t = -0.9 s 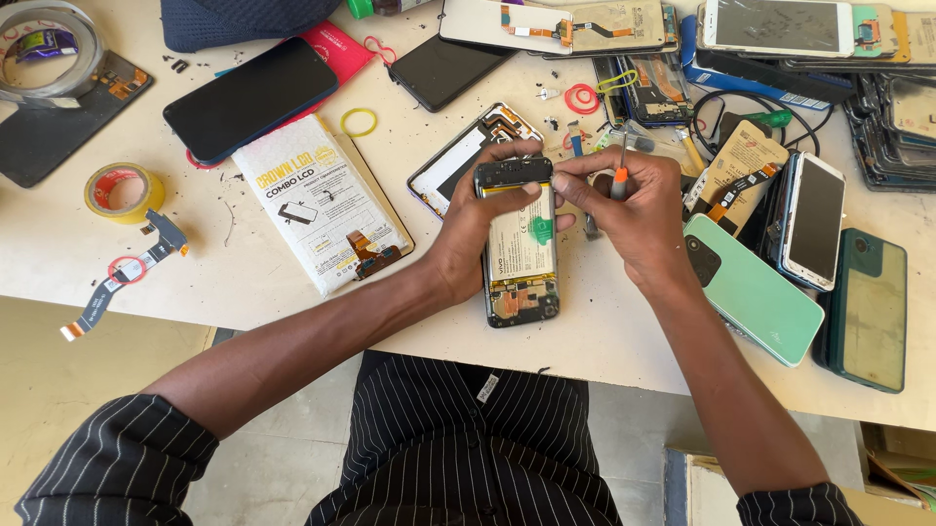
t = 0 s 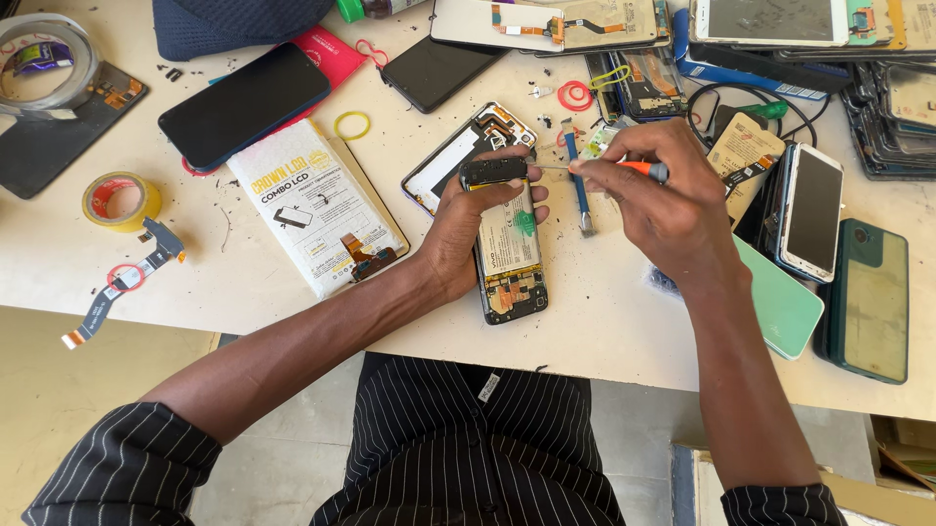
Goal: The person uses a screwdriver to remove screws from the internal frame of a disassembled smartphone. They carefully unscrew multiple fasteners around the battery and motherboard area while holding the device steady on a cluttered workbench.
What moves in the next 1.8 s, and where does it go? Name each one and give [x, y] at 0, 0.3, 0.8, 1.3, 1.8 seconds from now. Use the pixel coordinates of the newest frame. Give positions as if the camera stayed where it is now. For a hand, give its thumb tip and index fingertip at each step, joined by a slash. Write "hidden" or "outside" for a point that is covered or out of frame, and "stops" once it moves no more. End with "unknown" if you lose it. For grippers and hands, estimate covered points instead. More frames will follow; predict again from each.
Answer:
left hand: [520, 186]/[527, 153] [521, 188]/[528, 153] [522, 188]/[526, 154] [525, 199]/[531, 165] [528, 207]/[536, 171]
right hand: [600, 173]/[583, 163] [614, 167]/[591, 167] [602, 177]/[582, 172] [586, 168]/[577, 118] [589, 169]/[583, 108]

